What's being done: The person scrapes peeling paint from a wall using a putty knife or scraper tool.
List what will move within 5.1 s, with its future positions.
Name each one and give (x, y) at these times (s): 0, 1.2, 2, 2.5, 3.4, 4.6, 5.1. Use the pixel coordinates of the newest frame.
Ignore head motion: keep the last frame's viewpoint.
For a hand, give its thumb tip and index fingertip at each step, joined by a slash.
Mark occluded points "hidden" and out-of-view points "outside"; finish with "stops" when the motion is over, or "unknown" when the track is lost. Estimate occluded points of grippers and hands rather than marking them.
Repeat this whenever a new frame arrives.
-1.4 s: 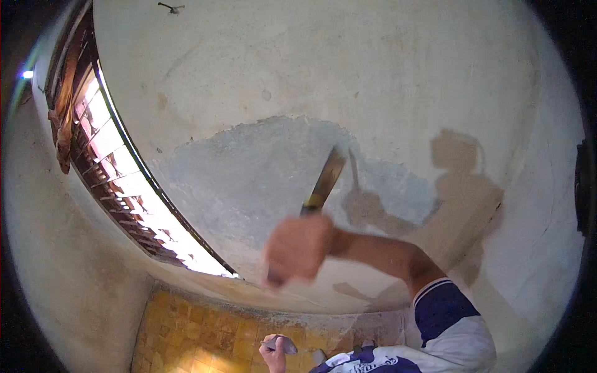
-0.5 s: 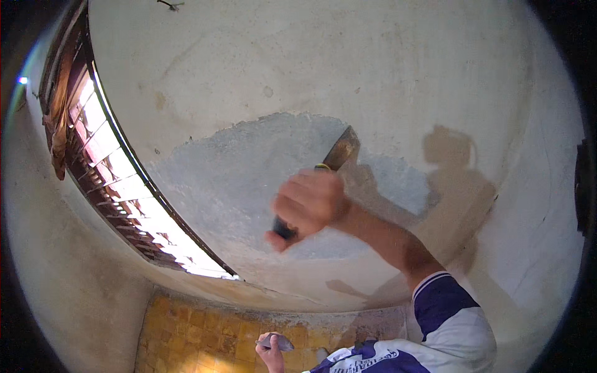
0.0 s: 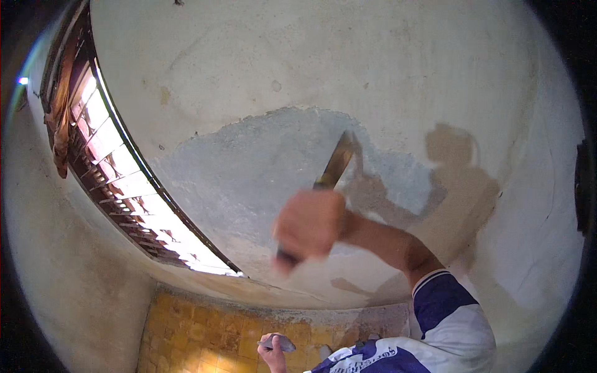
putty knife with black and yellow handle: (325, 184) (320, 187) (364, 263) (401, 314) (443, 324) (437, 296) (420, 297)
folded piece of gray sandpaper: (282, 343) (272, 332) (270, 321) (296, 238) (419, 194) (400, 269) (332, 276)
left hand: (276, 335)/(281, 338) (273, 324)/(272, 327) (269, 314)/(274, 316) (293, 249)/(289, 237) (410, 215)/(424, 205) (395, 273)/(402, 275) (327, 286)/(332, 282)
right hand: (274, 236)/(299, 218) (273, 250)/(293, 234) (350, 270)/(361, 264) (392, 319)/(399, 312) (436, 327)/(441, 321) (451, 305)/(450, 303) (418, 310)/(414, 300)

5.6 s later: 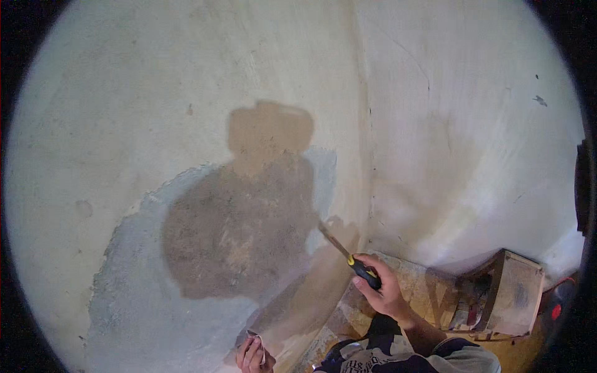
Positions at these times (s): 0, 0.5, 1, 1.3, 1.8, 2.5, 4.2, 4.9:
putty knife with black and yellow handle: (353, 261) (366, 231) (380, 245) (347, 221) (347, 240) (337, 209) (338, 212) (335, 182)
folded piece of gray sandpaper: (257, 343) (244, 340) (246, 329) (258, 327) (287, 310) (301, 296) (272, 317) (247, 328)
left hand: (260, 347)/(259, 348) (253, 346)/(249, 349) (254, 344)/(256, 347) (260, 339)/(259, 333) (299, 323)/(295, 318) (315, 308)/(306, 305) (279, 323)/(270, 321) (228, 304)/(231, 315)
right hand: (355, 278)/(358, 256) (372, 254)/(379, 235) (355, 260)/(368, 254) (357, 306)/(348, 269) (370, 275)/(364, 268) (357, 259)/(345, 246) (350, 248)/(352, 235) (361, 290)/(360, 291)

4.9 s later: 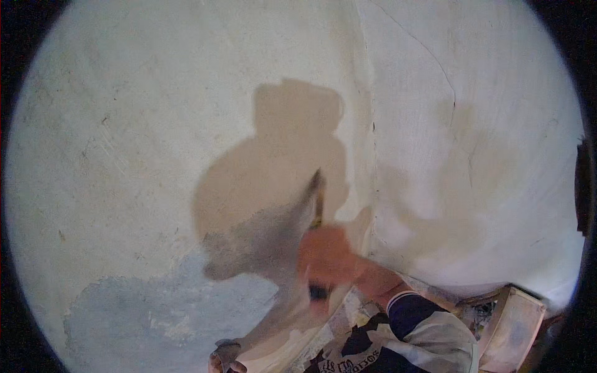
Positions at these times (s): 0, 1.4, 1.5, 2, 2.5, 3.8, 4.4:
putty knife with black and yellow handle: (317, 224) (306, 278) (307, 299) (318, 224) (307, 235) (388, 297) (320, 287)
folded piece of gray sandpaper: (227, 352) (220, 352) (221, 356) (222, 357) (223, 354) outside (326, 367)
left hand: (209, 329)/(211, 340) (212, 327)/(214, 336) (212, 327)/(215, 336) (217, 333)/(219, 339) (227, 350)/(229, 351) outside (325, 372)/(315, 372)
right hand: (329, 351)/(331, 349) (317, 329)/(311, 316) (316, 329)/(311, 316) (315, 284)/(324, 273) (299, 312)/(306, 294) (374, 299)/(385, 302) (338, 328)/(329, 327)

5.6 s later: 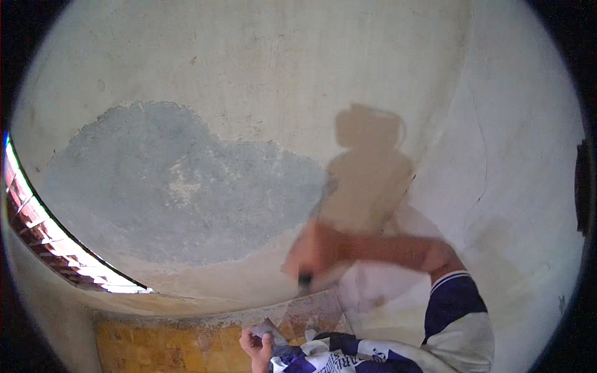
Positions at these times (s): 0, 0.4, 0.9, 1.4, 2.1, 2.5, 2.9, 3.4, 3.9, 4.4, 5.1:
putty knife with black and yellow handle: (311, 224) (332, 217) (329, 216) (309, 251) (341, 207) (318, 269) (330, 320) (356, 317) (361, 312) (357, 315) (332, 256)
folded piece of gray sandpaper: (269, 331) (267, 325) (273, 319) (267, 326) (267, 328) (259, 329) (250, 315) (130, 206) (348, 217) (345, 227) (258, 321)
left hand: (267, 334)/(255, 328) (263, 327)/(254, 323) (270, 321)/(260, 316) (265, 327)/(255, 321) (263, 331)/(253, 327) (251, 328)/(246, 328) (247, 320)/(244, 315) (136, 199)/(117, 182) (349, 236)/(357, 219) (343, 239)/(351, 229) (263, 327)/(264, 321)
right hand: (303, 296)/(306, 289) (309, 264)/(313, 254) (310, 266)/(311, 258) (298, 294)/(302, 288) (309, 247)/(308, 242) (315, 279)/(314, 271) (325, 324)/(332, 320) (360, 318)/(363, 315) (362, 315)/(368, 311) (367, 315)/(369, 313) (331, 272)/(337, 255)

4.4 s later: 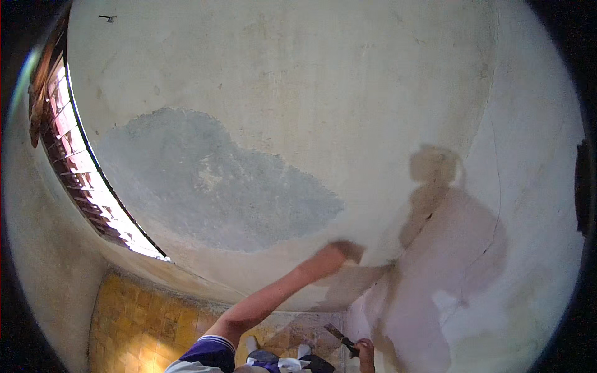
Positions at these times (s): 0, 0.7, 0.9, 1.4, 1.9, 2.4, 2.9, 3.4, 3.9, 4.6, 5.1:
putty knife with black and yellow handle: (345, 341) (325, 272) (326, 249) (323, 256) (327, 238) (324, 258) (330, 254) (331, 241) (335, 258) (320, 272) (257, 309)
folded piece of gray sandpaper: (351, 251) (251, 315) (239, 309) (224, 305) (222, 306) (223, 305) (240, 311) (255, 319) (267, 326) (257, 322) (246, 317)
left hand: (346, 261)/(356, 254) (253, 321)/(257, 317) (239, 310)/(247, 309) (221, 306)/(227, 307) (223, 308)/(229, 308) (223, 306)/(230, 306) (240, 313)/(244, 310) (254, 321)/(255, 318) (265, 328)/(267, 325) (258, 325)/(259, 323) (249, 315)/(254, 318)
right hand: (355, 344)/(358, 343) (320, 285)/(330, 272) (316, 264)/(330, 252) (314, 264)/(327, 257) (323, 246)/(335, 239) (320, 263)/(334, 257) (326, 260)/(340, 251) (328, 253)/(338, 238) (328, 269)/(339, 251) (314, 284)/(324, 267) (254, 322)/(265, 314)

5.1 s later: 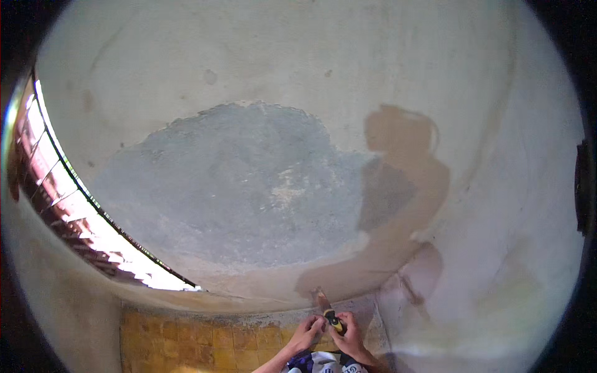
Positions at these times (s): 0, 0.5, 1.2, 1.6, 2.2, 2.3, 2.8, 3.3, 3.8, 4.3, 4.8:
putty knife with black and yellow handle: (329, 314) (324, 309) (393, 266) (399, 247) (363, 310) (354, 317) (324, 316) (324, 311) (331, 305) (338, 298) (389, 249)
folded piece of gray sandpaper: (317, 325) (310, 328) (327, 330) (338, 337) (343, 328) (340, 327) (319, 322) (317, 320) (321, 316) (324, 313) (314, 326)
left hand: (321, 322)/(324, 324) (314, 310)/(320, 314) (326, 312)/(330, 313) (334, 323)/(332, 323) (357, 325)/(348, 308) (352, 327)/(345, 307) (335, 316)/(330, 306) (334, 315)/(327, 308) (323, 322)/(312, 315) (335, 308)/(329, 304) (326, 319)/(322, 316)
right hand: (331, 327)/(339, 316) (317, 335)/(323, 319) (379, 330)/(382, 301) (385, 295)/(395, 280) (358, 324)/(357, 312) (350, 326)/(349, 314) (359, 312)/(374, 313) (350, 327)/(365, 324) (309, 328)/(311, 315) (338, 306)/(343, 295) (371, 303)/(384, 284)

